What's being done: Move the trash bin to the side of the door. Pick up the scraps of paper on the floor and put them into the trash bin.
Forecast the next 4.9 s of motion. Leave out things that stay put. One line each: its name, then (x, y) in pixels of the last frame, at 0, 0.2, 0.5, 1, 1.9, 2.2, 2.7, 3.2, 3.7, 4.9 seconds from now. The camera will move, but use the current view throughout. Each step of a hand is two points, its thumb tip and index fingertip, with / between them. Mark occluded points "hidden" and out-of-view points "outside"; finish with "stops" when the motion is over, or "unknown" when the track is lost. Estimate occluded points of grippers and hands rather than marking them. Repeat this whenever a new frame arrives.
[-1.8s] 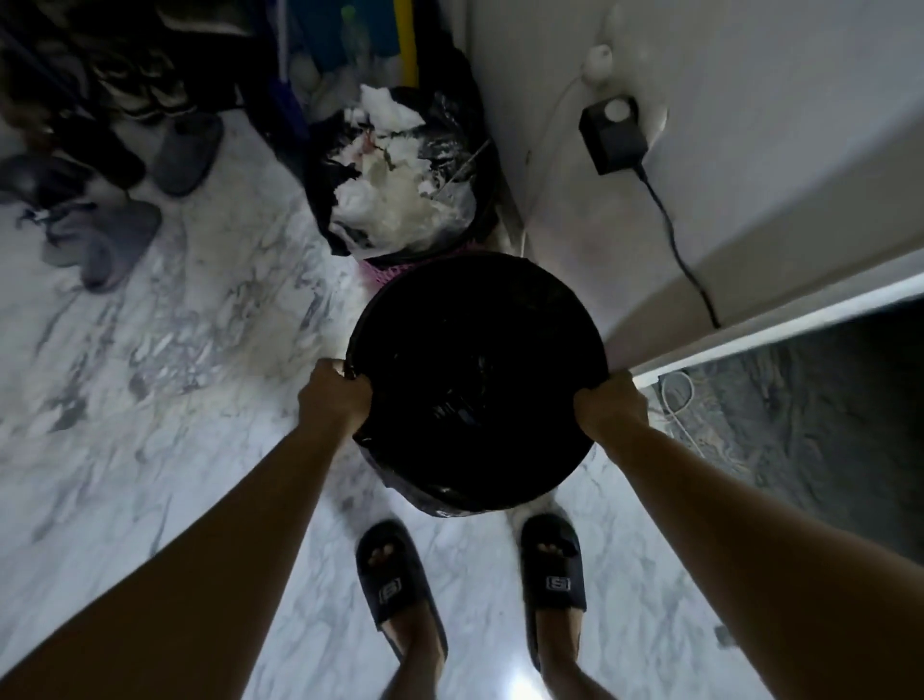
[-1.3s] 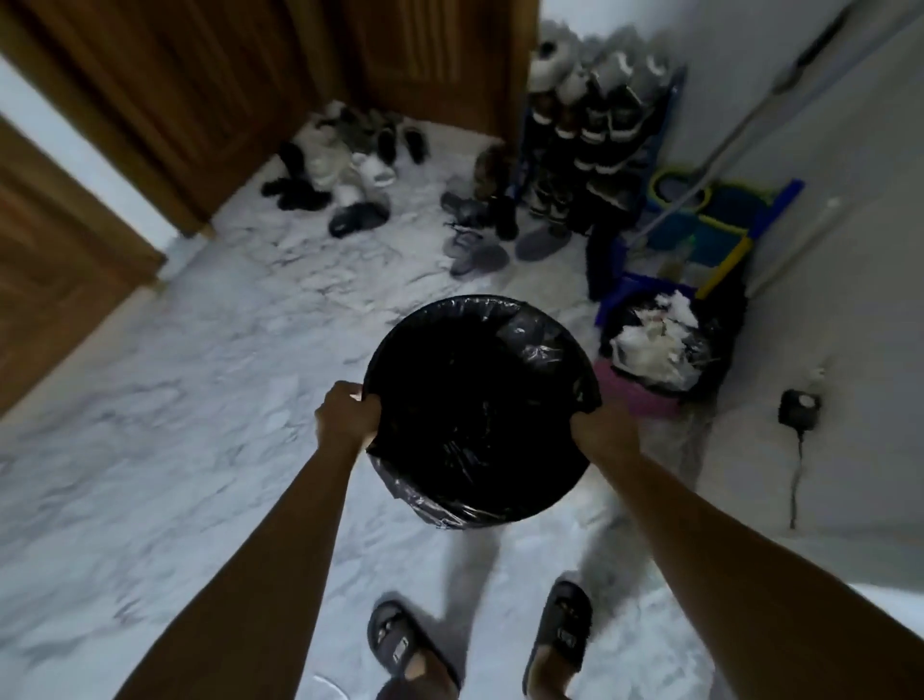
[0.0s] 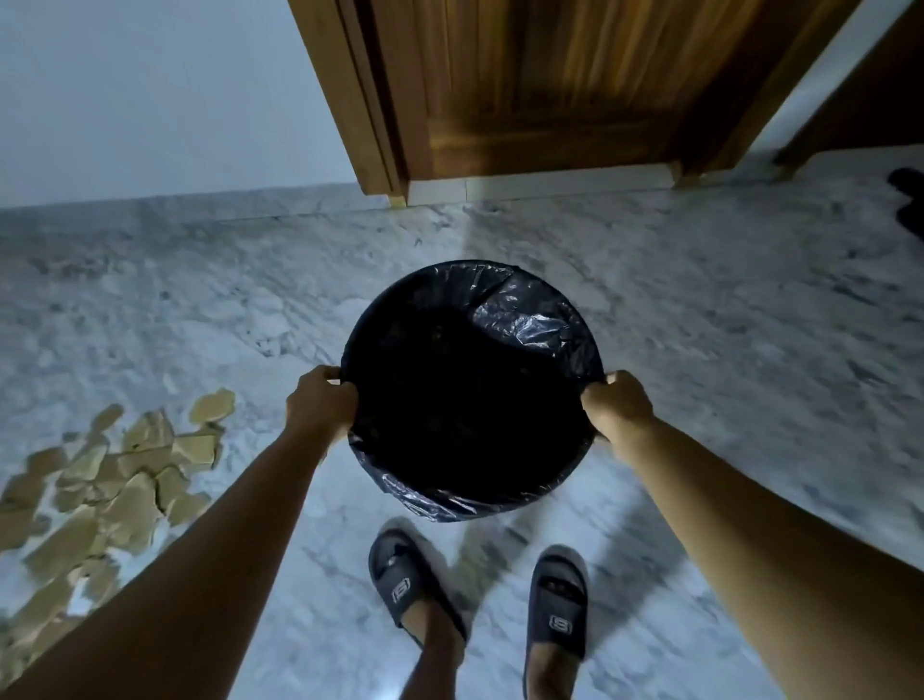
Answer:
pink trash bin with black liner: (472, 390) (473, 390) (470, 396) (456, 403) (456, 403) hidden hidden hidden hidden hidden
left hand: (347, 393)/(351, 378) (371, 387)/(372, 374) (384, 383)/(378, 378) (323, 327)/(305, 317) unknown
right hand: (591, 391)/(589, 393) (554, 390)/(546, 388) (526, 385)/(540, 380) (479, 328)/(487, 293) unknown

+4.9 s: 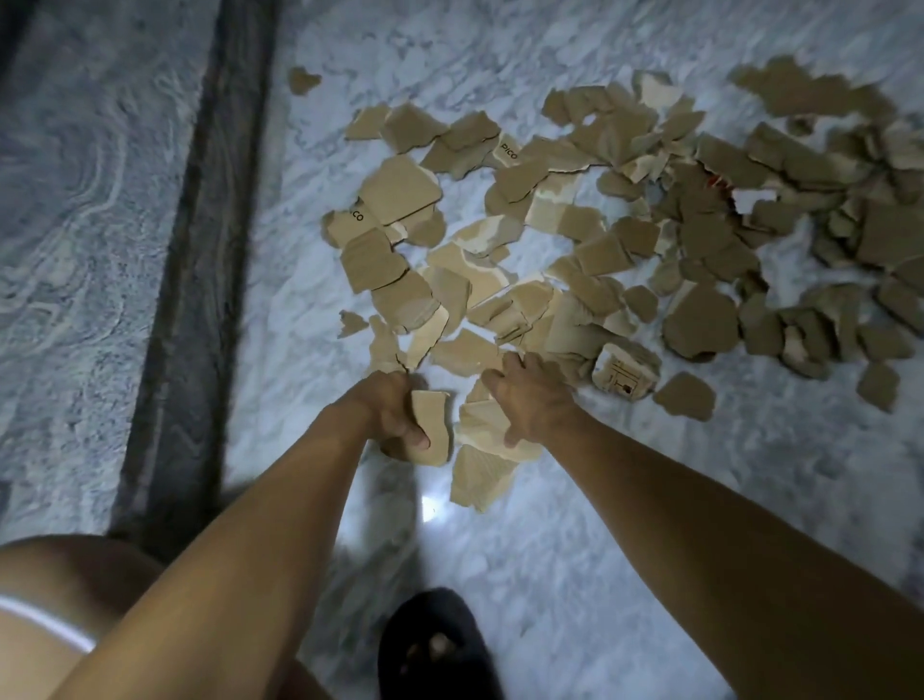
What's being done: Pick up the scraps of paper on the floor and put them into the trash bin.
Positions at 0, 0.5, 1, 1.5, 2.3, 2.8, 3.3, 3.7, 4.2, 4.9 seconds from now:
stack of brown cardboard scraps: (420, 429) (510, 452) (530, 455) (530, 451) (529, 471) (475, 439) (419, 438) (417, 441) (393, 423) (415, 393)
bunch of pale cardboard scraps: (494, 430) (628, 431) (649, 443) (674, 421) (640, 398) (614, 416) (519, 405) (521, 403) (471, 372) (518, 288)
left hand: (424, 450)/(424, 401) (518, 481)/(497, 424) (528, 469)/(509, 423) (544, 426)/(516, 373) (510, 471)/(516, 430) (462, 453)/(459, 402) (416, 459)/(423, 395) (426, 458)/(423, 421) (405, 438)/(392, 399) (432, 413)/(408, 359)
right hand: (513, 442)/(498, 380) (634, 450)/(634, 412) (637, 456)/(659, 424) (670, 427)/(688, 396) (631, 405)/(643, 367) (602, 443)/(606, 391) (536, 393)/(508, 373) (566, 423)/(544, 398) (469, 388)/(482, 349) (497, 304)/(510, 287)

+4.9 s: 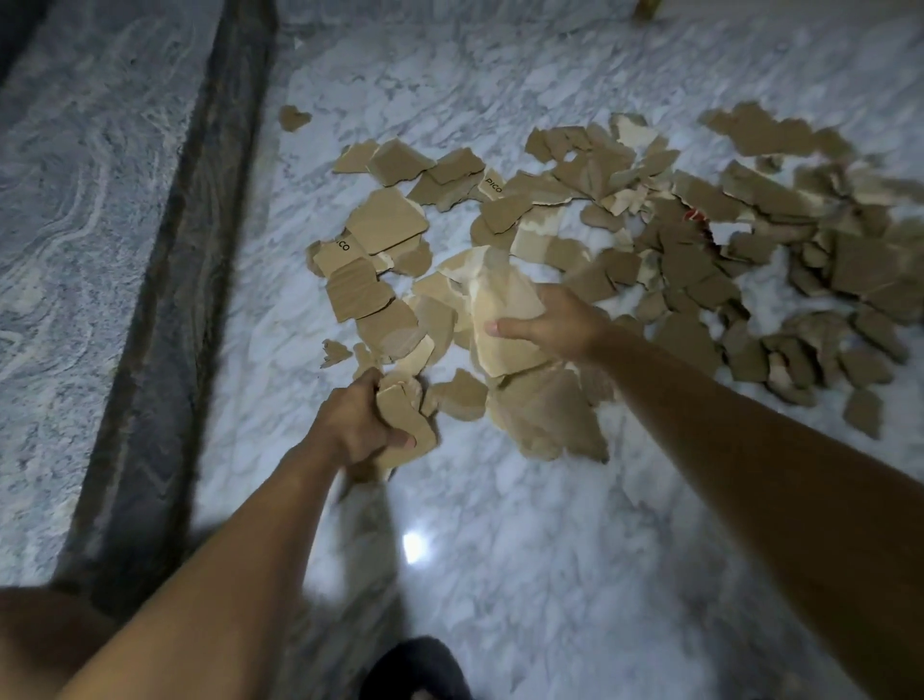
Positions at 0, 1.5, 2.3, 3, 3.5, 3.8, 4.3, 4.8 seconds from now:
stack of brown cardboard scraps: (400, 423) (494, 428) (559, 428) (543, 415) (559, 412) (584, 420) (568, 415) (587, 410)
bunch of pale cardboard scraps: (505, 315) (630, 412) (632, 379) (657, 394) (669, 408) (687, 422) (693, 355) (769, 344)
left hand: (418, 444)/(393, 387) (501, 446)/(493, 402) (555, 457)/(557, 397) (548, 446)/(548, 394) (561, 432)/(559, 377) (587, 431)/(585, 382) (578, 426)/(565, 365) (597, 428)/(580, 380)
right hand: (485, 330)/(497, 313) (621, 431)/(634, 381) (624, 400)/(640, 365) (656, 410)/(663, 376) (681, 430)/(684, 398) (709, 440)/(708, 404) (669, 352)/(711, 342) (747, 366)/(801, 312)

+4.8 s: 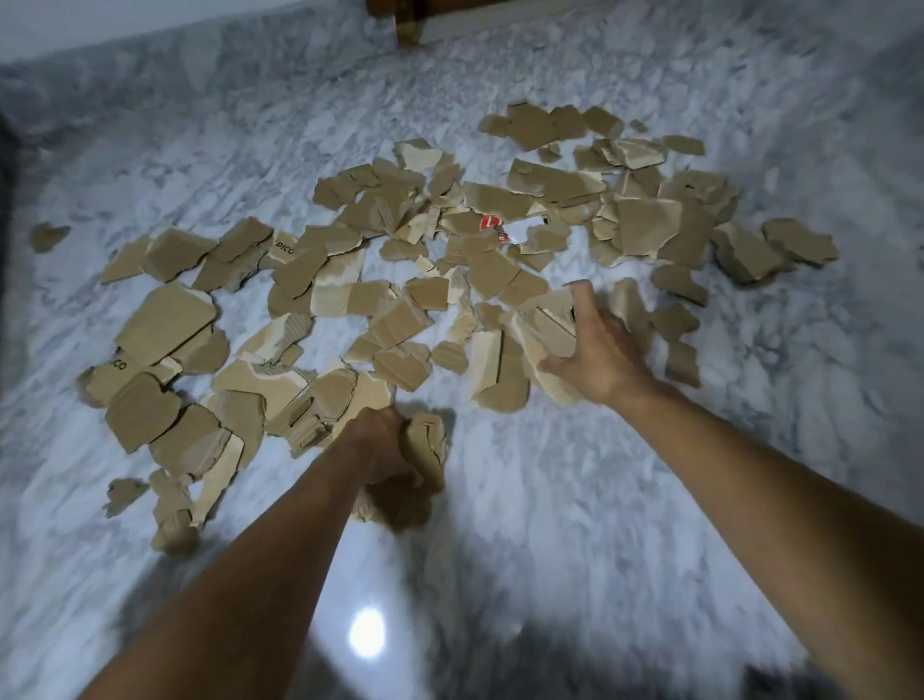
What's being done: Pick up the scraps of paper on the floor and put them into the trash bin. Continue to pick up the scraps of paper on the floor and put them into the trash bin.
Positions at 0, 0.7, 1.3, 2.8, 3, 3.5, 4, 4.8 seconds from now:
stack of brown cardboard scraps: (414, 460) (519, 410) (559, 389) hidden hidden hidden hidden hidden
bunch of pale cardboard scraps: (550, 341) (618, 429) (697, 360) hidden hidden hidden hidden hidden
handful of crumpled cardboard scraps: hidden hidden (639, 335) (639, 335) (639, 335) (639, 335) (639, 335) (603, 323)
left hand: (424, 478)/(405, 429) (522, 410)/(509, 347) (543, 403)/(543, 369) unknown
right hand: (540, 368)/(566, 302) (619, 453)/(627, 413) (673, 358)/(717, 348) unknown

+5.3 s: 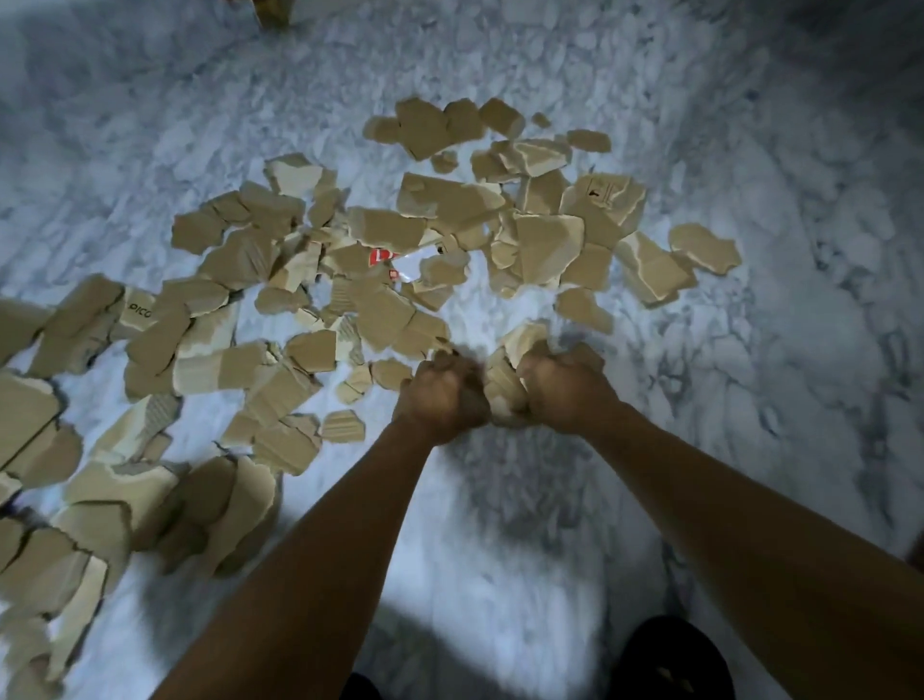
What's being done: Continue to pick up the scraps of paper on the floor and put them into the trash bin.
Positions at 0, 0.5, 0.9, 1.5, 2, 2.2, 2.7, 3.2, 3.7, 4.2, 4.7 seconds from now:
handful of torn cardboard scraps: (445, 368) (440, 419) (417, 418) (406, 432) (431, 418) (469, 407) (477, 405) (470, 408) (453, 410) (454, 411) (560, 366)
handful of crumpled cardboard scraps: (511, 381) (479, 403) (463, 398) (491, 412) (497, 439) (543, 452) (530, 430) (524, 461) (516, 425) (503, 458) (597, 367)
left hand: (492, 413)/(478, 373) (459, 426)/(434, 407) (426, 408)/(412, 373) (404, 437)/(394, 395) (433, 435)/(425, 417) (466, 419)/(460, 387) (473, 426)/(465, 402) (464, 426)/(448, 414) (456, 428)/(436, 412) (453, 430)/(437, 413) (555, 380)/(561, 345)
right hand: (524, 400)/(525, 382) (513, 420)/(523, 411) (456, 432)/(475, 362) (492, 448)/(513, 438) (517, 460)/(531, 458) (563, 469)/(574, 455) (532, 425)/(556, 423) (526, 471)/(551, 462) (521, 440)/(531, 427) (499, 482)/(504, 446) (588, 391)/(604, 381)

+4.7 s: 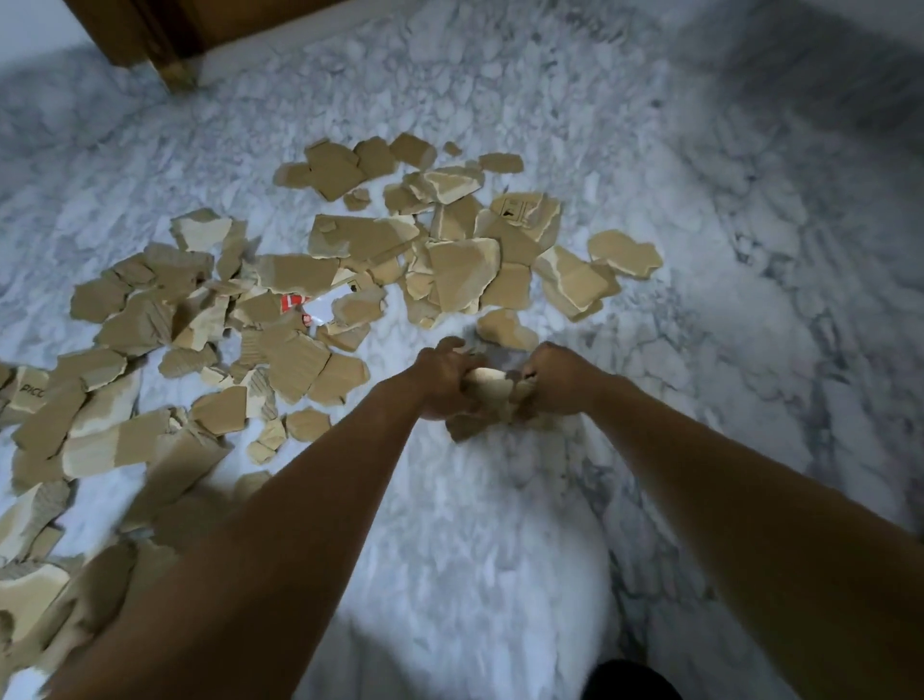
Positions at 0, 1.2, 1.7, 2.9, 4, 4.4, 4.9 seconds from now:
handful of torn cardboard scraps: (482, 393) (441, 362) (460, 379) (476, 300) (589, 309) (582, 319) (514, 260)
handful of crumpled cardboard scraps: (524, 388) (488, 340) (555, 278) (577, 282) (679, 303) (612, 247) (611, 262)
left hand: (476, 409)/(483, 371) (435, 352)/(443, 342) (457, 372)/(459, 354) (450, 307)/(458, 284) (593, 328)/(598, 276) (590, 332)/(580, 298) (523, 263)/(525, 245)
right hand: (514, 416)/(531, 403) (477, 365)/(485, 353) (546, 299)/(569, 288) (566, 291)/(582, 286) (665, 323)/(680, 319) (605, 273)/(622, 243) (593, 281)/(625, 264)

